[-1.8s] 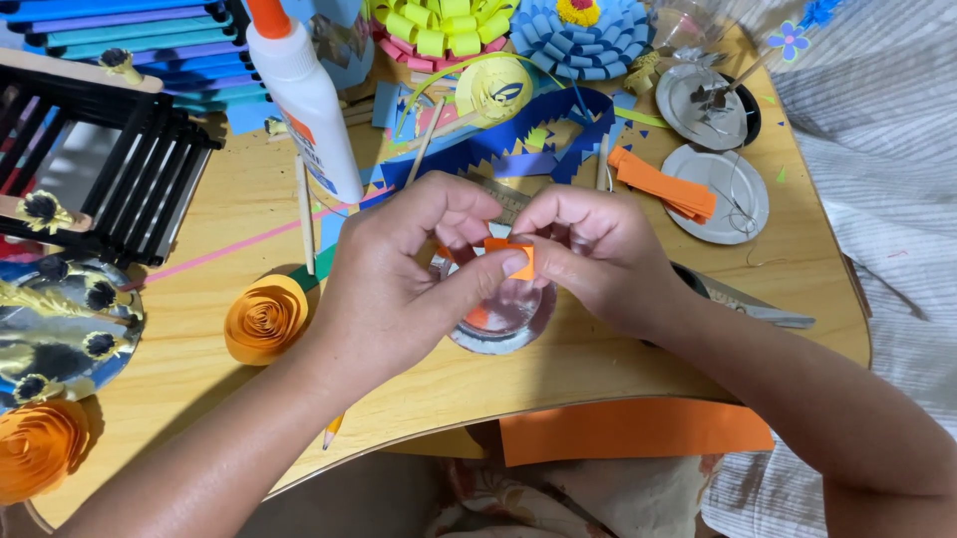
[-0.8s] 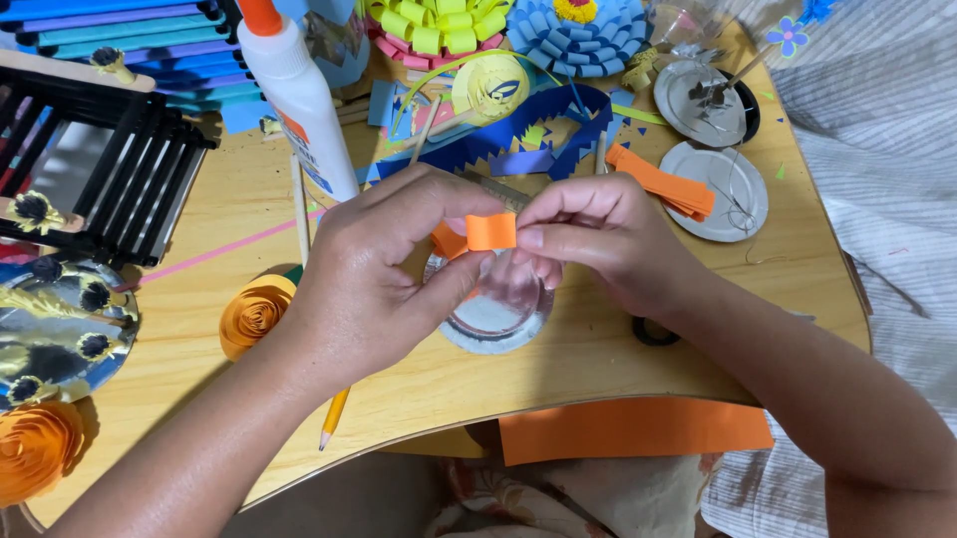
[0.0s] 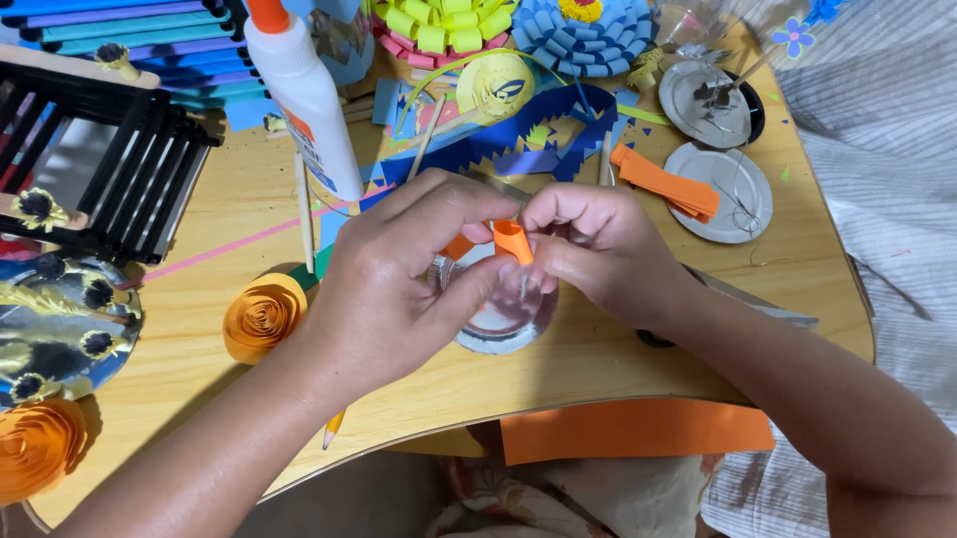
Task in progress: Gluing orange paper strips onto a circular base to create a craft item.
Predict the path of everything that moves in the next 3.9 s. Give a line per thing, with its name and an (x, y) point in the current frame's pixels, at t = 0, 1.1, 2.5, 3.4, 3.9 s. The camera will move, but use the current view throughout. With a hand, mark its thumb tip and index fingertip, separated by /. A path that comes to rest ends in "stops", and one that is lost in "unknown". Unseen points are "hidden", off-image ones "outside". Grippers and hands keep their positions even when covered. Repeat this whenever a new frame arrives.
orange paper loop: (511, 241) (504, 223) (422, 252) (437, 265) (439, 265)
gray circular base with orange loops: (498, 303) (498, 303) (482, 286) (478, 290) (477, 294)
left hand: (512, 257)/(521, 215) (498, 245)/(501, 215) (398, 258)/(411, 249) (404, 269)/(412, 276) (409, 266)/(421, 264)
right hand: (540, 259)/(532, 256) (525, 220)/(529, 230) (506, 252)/(499, 261) (475, 286)/(470, 287) (477, 283)/(460, 280)

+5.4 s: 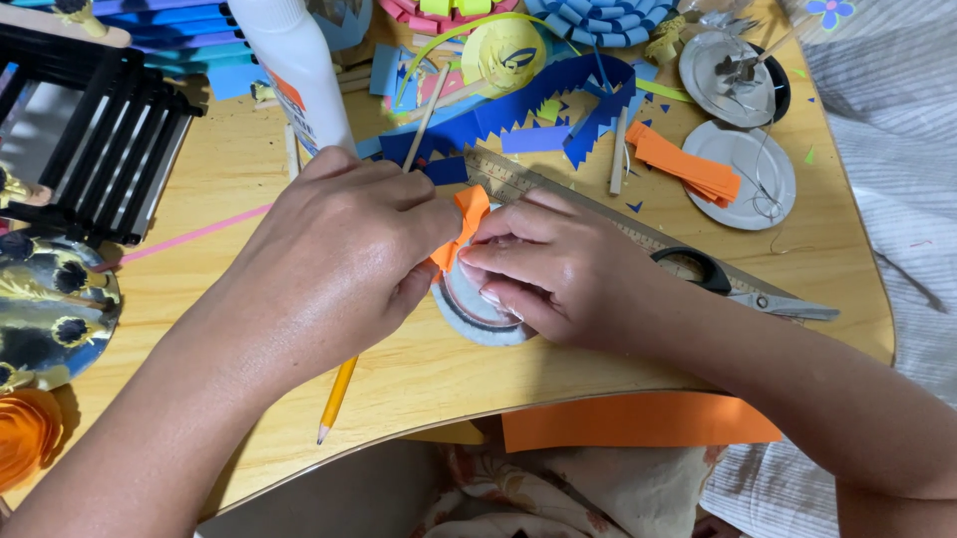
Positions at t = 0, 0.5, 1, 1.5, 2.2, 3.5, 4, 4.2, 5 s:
orange paper loop: (446, 253) (446, 253) (456, 228) stops
long wooden stick: (422, 127) (422, 127) (422, 127) (422, 127) (404, 191) (316, 349) (326, 358) (322, 368) (300, 358)
left hand: (413, 254)/(416, 254) (424, 253)/(424, 247) (359, 239)/(380, 234) (389, 216)/(362, 220) (361, 233)/(375, 217) (410, 277)/(402, 279) (409, 270)/(416, 269) (402, 281)/(404, 276) (404, 294)/(391, 293)
right hand: (483, 275)/(466, 265) (484, 275)/(462, 266) (485, 274)/(465, 265) (491, 272)/(478, 265) (497, 270)/(481, 260) (503, 261)/(486, 253) (502, 266)/(485, 255) (501, 263)/(486, 254) (512, 267)/(500, 263)

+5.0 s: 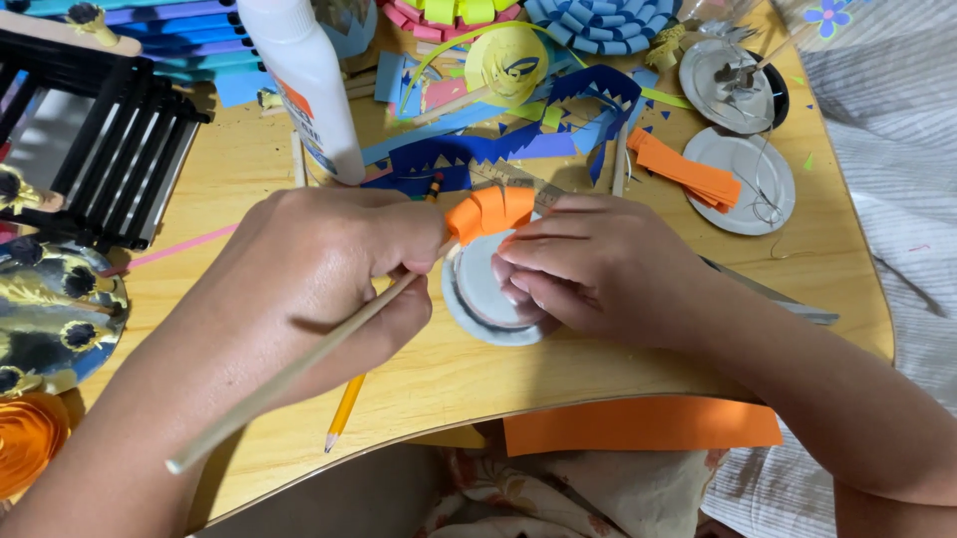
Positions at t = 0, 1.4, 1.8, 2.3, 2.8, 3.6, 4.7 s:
long wooden stick: (311, 356) (288, 345) (288, 343) (299, 347) (281, 363) (291, 366) (391, 141)
left hand: (409, 294)/(397, 292) (389, 285)/(388, 287) (393, 285)/(391, 283) (406, 284)/(390, 290) (390, 293)/(376, 301) (397, 293)/(391, 295) (364, 212)/(376, 141)
right hand: (515, 267)/(504, 264) (491, 256)/(476, 255) (498, 254)/(477, 255) (500, 260)/(475, 251) (503, 261)/(477, 251) (499, 262)/(480, 256) (514, 261)/(495, 261)

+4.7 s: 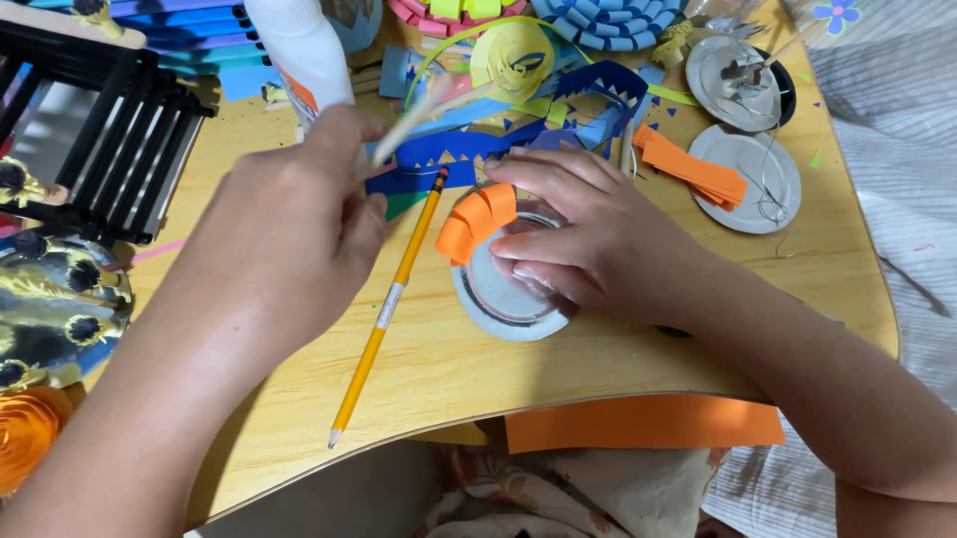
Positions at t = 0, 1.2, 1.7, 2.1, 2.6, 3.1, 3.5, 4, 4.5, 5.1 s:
orange paper loop: (456, 239) (456, 239) (448, 230) (448, 223) (454, 226) (453, 227) (452, 225) (474, 213) stops
gray circular base with orange loops: (511, 276) (520, 261) (492, 284) (487, 283) (490, 284) (489, 284) (488, 284) (484, 284) (487, 283) (507, 276)
long wooden stick: (396, 134) (402, 168) (427, 153) (427, 153) (427, 153) (427, 153) (427, 153) (427, 153) (398, 223) (364, 161)
left hand: (369, 207)/(382, 134) (375, 221)/(371, 237) (418, 230)/(410, 234) (414, 222)/(402, 228) (412, 229)/(408, 234) (431, 220)/(406, 233) (429, 225)/(408, 230) (387, 241)/(379, 243) (393, 228)/(366, 247) (393, 193)/(404, 115)
right hand: (518, 257)/(499, 257) (561, 266)/(538, 276) (531, 300)/(503, 302) (530, 296)/(497, 300) (513, 270)/(497, 290) (497, 281)/(497, 287) (487, 283)/(485, 277) (483, 280)/(480, 272) (512, 272)/(489, 274) (545, 276)/(514, 270)

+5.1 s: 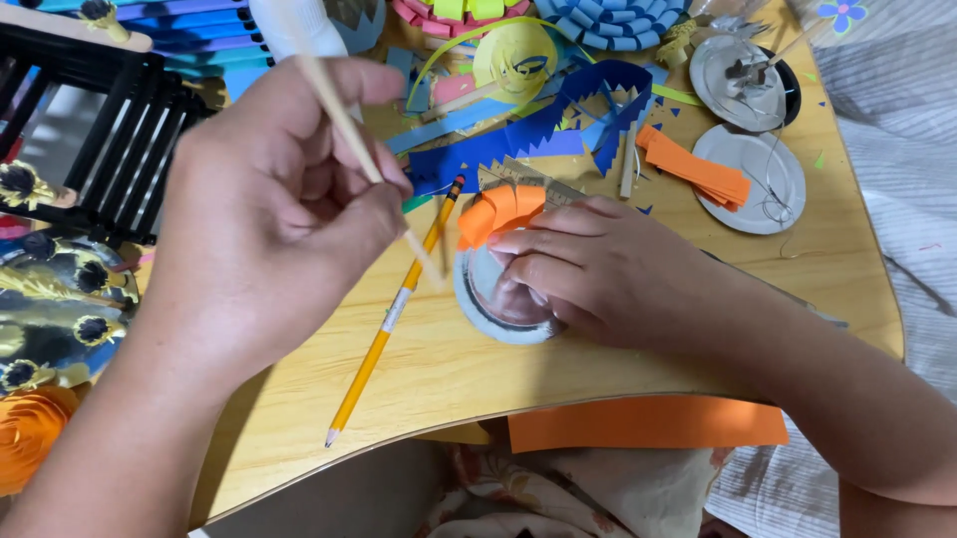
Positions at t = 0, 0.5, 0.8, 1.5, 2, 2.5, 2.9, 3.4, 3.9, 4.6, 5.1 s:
long wooden stick: (371, 167) (359, 156) (373, 175) (377, 195) (378, 205) (325, 160) (328, 173) (356, 177) (338, 170) (314, 179) (353, 197)
left hand: (399, 198)/(411, 121) (454, 216)/(453, 227) (462, 220)/(461, 233) (447, 225)/(460, 239) (452, 223)/(455, 255) (432, 204)/(439, 216) (429, 205)/(444, 227) (437, 213)/(449, 227) (435, 211)/(444, 227) (450, 213)/(455, 218) (455, 218)/(460, 221)
right hand: (550, 280)/(519, 273) (549, 284)/(520, 273) (557, 282)/(518, 270) (550, 280)/(510, 262) (542, 299)/(525, 285) (536, 298)/(514, 270) (540, 290)/(511, 269) (534, 290)/(499, 263) (537, 296)/(502, 261) (539, 250)/(539, 213) (523, 305)/(516, 172)

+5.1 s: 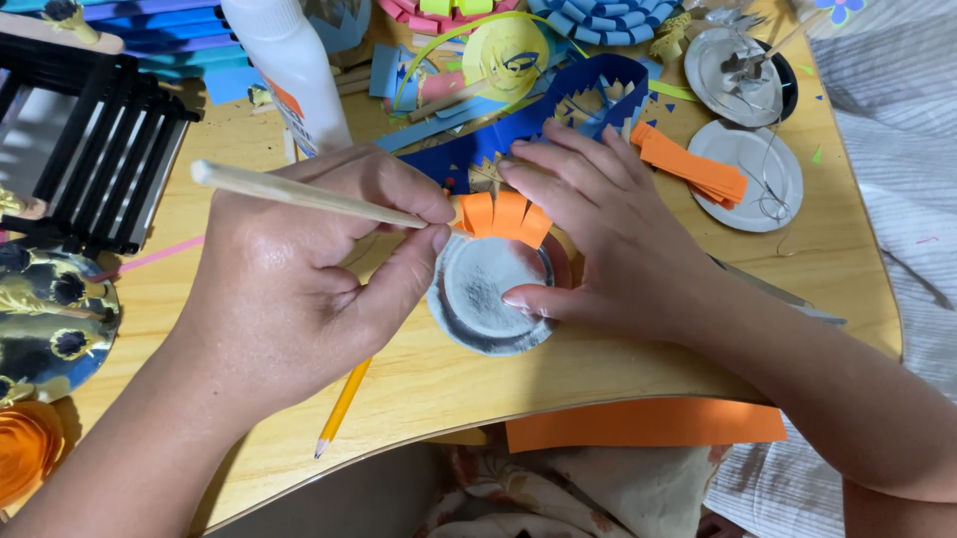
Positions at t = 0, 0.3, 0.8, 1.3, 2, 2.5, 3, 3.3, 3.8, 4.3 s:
long wooden stick: (329, 202) (331, 222) (367, 241) (367, 238) (367, 256) (362, 264) (359, 254) (366, 257) (301, 217) (355, 235)
left hand: (438, 221)/(444, 224) (450, 231)/(458, 243) (447, 236)/(467, 250) (450, 238)/(462, 245) (448, 242)/(465, 248) (447, 242)/(469, 247) (441, 242)/(459, 247) (441, 250)/(454, 256) (426, 233)/(432, 258) (446, 239)/(458, 246)
right hand: (515, 305)/(506, 170) (508, 308)/(497, 175) (511, 304)/(493, 187) (509, 308)/(494, 184) (512, 307)/(496, 189) (509, 304)/(504, 256) (510, 299)/(505, 262) (516, 293)/(505, 264) (508, 309)/(505, 219) (509, 304)/(487, 201)

